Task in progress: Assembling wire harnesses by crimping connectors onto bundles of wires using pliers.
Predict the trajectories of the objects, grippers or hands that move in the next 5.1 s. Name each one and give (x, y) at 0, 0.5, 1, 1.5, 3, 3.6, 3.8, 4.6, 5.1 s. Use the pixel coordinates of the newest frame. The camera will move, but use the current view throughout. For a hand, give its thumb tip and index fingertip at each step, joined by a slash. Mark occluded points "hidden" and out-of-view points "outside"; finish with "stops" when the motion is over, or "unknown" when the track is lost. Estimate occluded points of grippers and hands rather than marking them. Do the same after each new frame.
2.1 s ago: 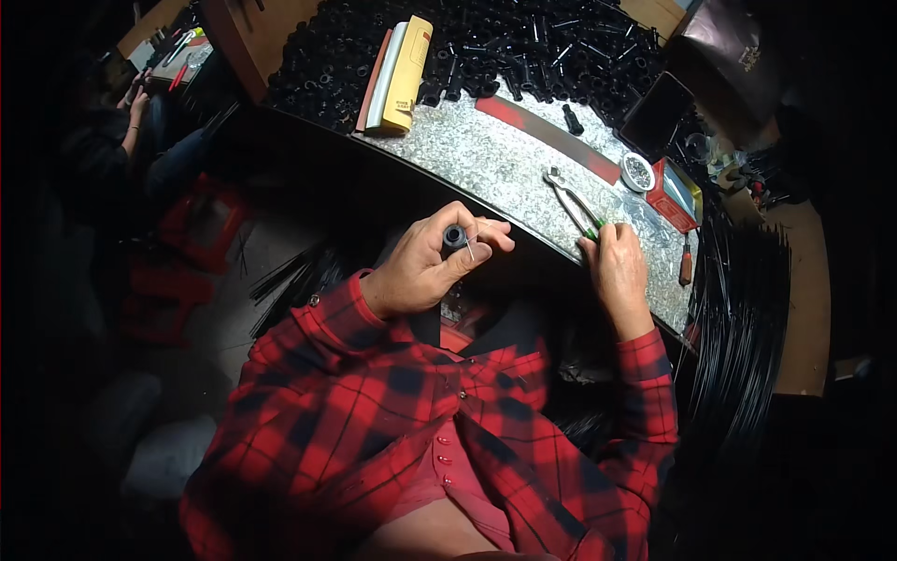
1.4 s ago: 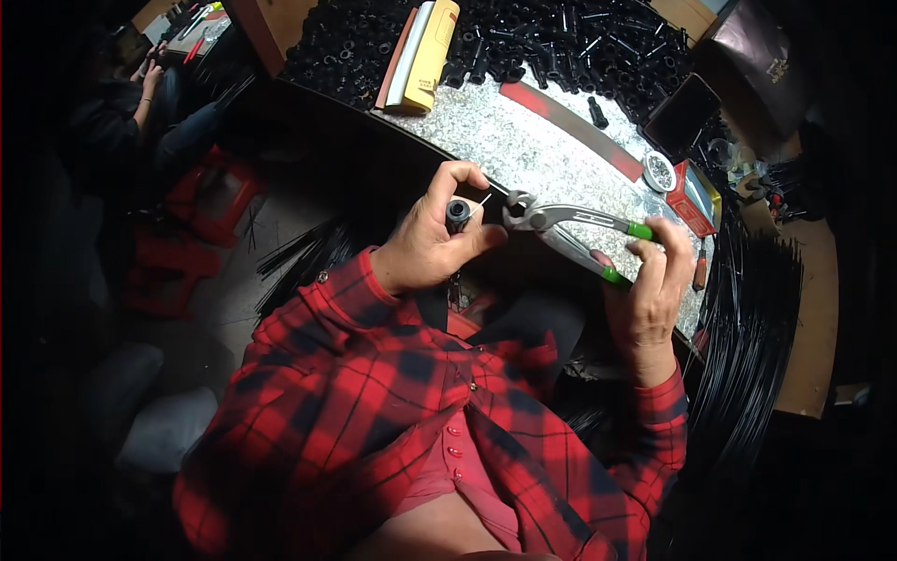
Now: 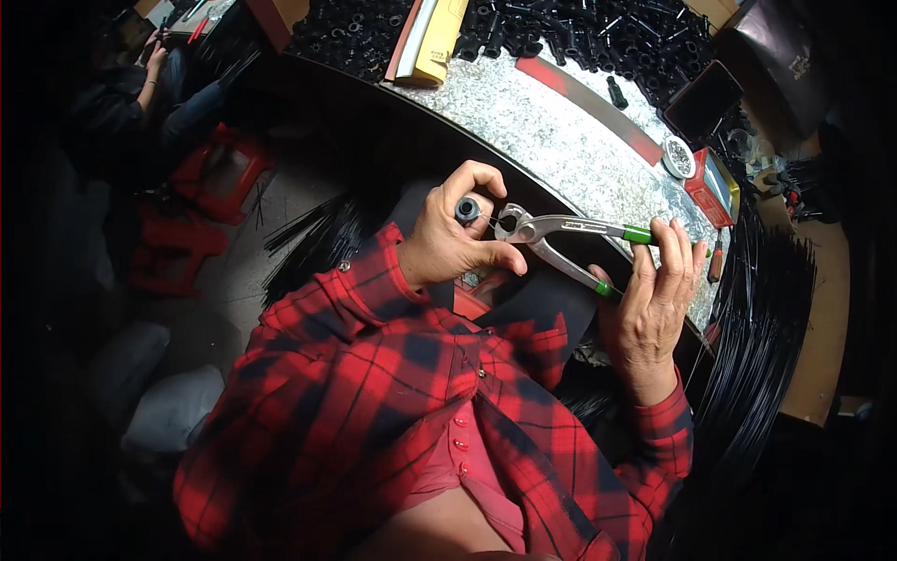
green-handled pliers: (569, 245) (555, 251) (532, 300) (526, 310) (542, 276) (636, 203) (685, 151) (676, 127) (678, 117)
rod bundle with black round connector: (467, 209) (465, 215) (468, 231) (467, 228) (494, 230) (481, 235) (470, 242) (477, 237) (470, 233)
left hand: (525, 266)/(498, 197) (526, 267)/(497, 210) (508, 301)/(499, 247) (509, 291)/(495, 245) (527, 310)/(533, 221) (517, 313)/(522, 206) (499, 332)/(518, 212) (504, 320)/(521, 208) (504, 312)/(513, 205)
right hand: (604, 265)/(639, 246) (589, 274)/(616, 266) (545, 358)/(559, 338) (552, 352)/(553, 313) (558, 310)/(560, 293) (646, 234)/(649, 223) (693, 185)/(693, 181) (684, 156)/(690, 152) (695, 151)/(695, 141)

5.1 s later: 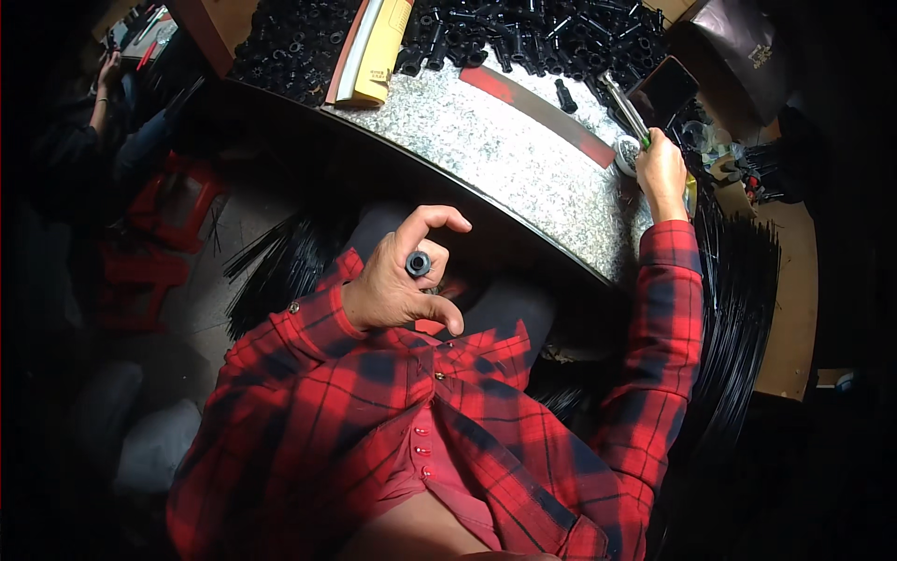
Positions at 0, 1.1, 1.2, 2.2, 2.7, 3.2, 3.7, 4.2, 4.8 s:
green-handled pliers: (629, 115) (486, 275) (486, 277) (462, 260) (445, 248) (479, 262) (494, 274) (493, 279) (488, 288)
rod bundle with black round connector: (418, 264) (411, 262) (410, 263) (411, 266) (400, 262) (370, 239) (401, 249) stops
left hand: (458, 341)/(459, 228) (459, 327)/(448, 218) (459, 327)/(448, 218) (461, 327)/(451, 224) (457, 318)/(443, 218) (422, 306)/(412, 192) (466, 303)/(433, 204) (473, 298)/(437, 208) (464, 301)/(444, 217)
right hand: (647, 147)/(648, 137) (424, 292)/(439, 266) (424, 293)/(439, 266) (436, 280)/(442, 268) (421, 280)/(435, 260) (488, 305)/(486, 247) (523, 296)/(505, 250) (537, 302)/(509, 250) (534, 316)/(505, 269)

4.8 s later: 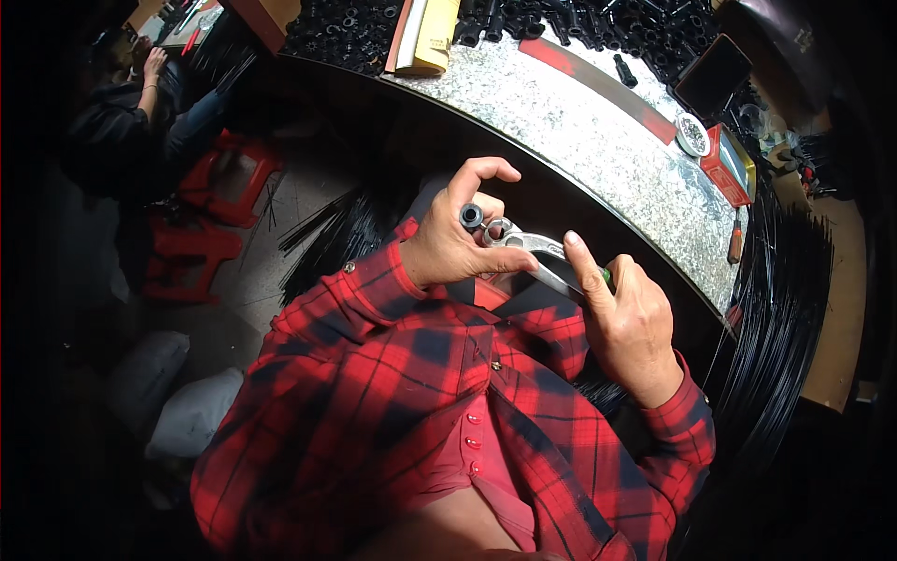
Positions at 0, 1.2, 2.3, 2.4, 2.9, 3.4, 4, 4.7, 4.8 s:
green-handled pliers: (552, 261) (615, 168) (615, 177) stops
rod bundle with black round connector: (471, 216) (206, 184) hidden hidden hidden hidden hidden hidden hidden
bundle of thin black rods: hidden hidden (767, 306) (767, 302) (788, 291) (784, 304) (792, 307) (853, 238) (851, 210)
right hand: (600, 289)/(574, 234) (620, 187)/(634, 149) (760, 323)/(770, 330) (763, 318)/(769, 328) (776, 304)/(781, 315) (785, 324)/(782, 325) (797, 317)/(795, 322) (845, 249)/(849, 264) (839, 228)/(844, 243)

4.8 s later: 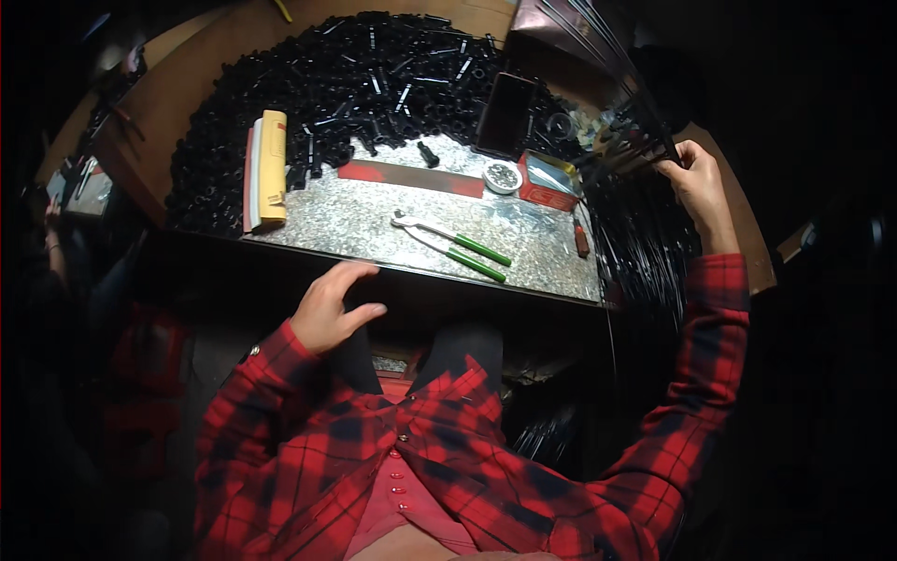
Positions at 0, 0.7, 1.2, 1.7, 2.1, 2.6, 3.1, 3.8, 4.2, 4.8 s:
bundle of thin black rods: (663, 137) (351, 153) (333, 185) (340, 213) (355, 219) (425, 241) (393, 238) (394, 245) (394, 253) (402, 242)
left hand: (377, 312)/(370, 271) (376, 153)/(367, 122) (361, 183)/(365, 176) (364, 203)/(365, 192) (383, 211)/(385, 201) (442, 231)/(445, 218) (406, 222)/(413, 205) (402, 245)/(422, 210) (405, 291)/(425, 239) (416, 292)/(423, 232)
right hand: (659, 161)/(671, 168) (413, 273)/(412, 230) (442, 249)/(450, 230) (546, 247)/(553, 243) (608, 276)/(613, 276) (589, 211)/(593, 221) (441, 327)/(426, 314) (405, 323)/(406, 333) (398, 311)/(401, 311) (403, 316)/(406, 308)

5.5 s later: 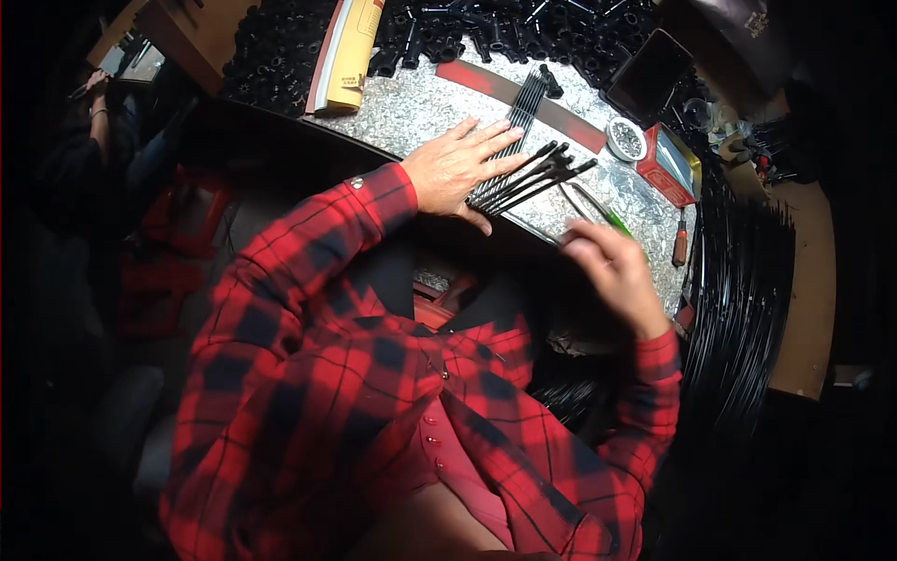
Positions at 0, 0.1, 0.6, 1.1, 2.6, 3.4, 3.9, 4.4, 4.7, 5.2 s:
bundle of thin black rods: (495, 168) (498, 164) (497, 165) (504, 157) (501, 153) (503, 152) (502, 158) (507, 157) (514, 163) (515, 161)
thin silver tie wire: hidden hidden hidden (667, 125) (557, 92) (557, 94) hidden hidden hidden hidden
right hand: (576, 246)/(572, 226) (661, 186)/(659, 174) (681, 172)/(684, 170) (684, 151)/(681, 146) (576, 113)/(571, 106) (583, 108)/(574, 97) (574, 101)/(568, 95) (602, 101)/(602, 90) (698, 162)/(697, 163) (693, 173)/(693, 171)

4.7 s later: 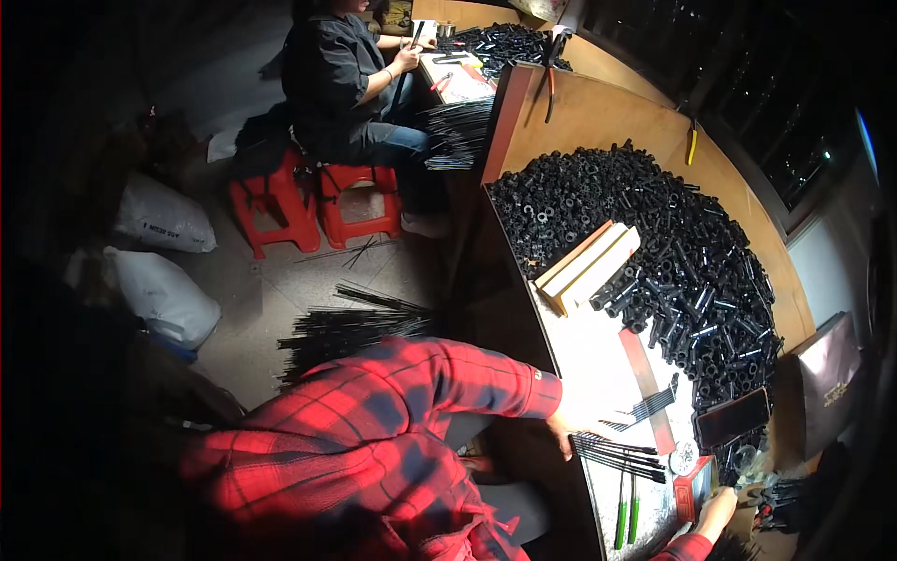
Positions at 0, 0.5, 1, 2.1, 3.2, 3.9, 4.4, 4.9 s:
right hand: (718, 494)/(717, 494) (708, 501)/(710, 500) (716, 497)/(720, 497) (675, 424)/(676, 420) (675, 419)/(678, 409) (676, 410)/(677, 401) stops

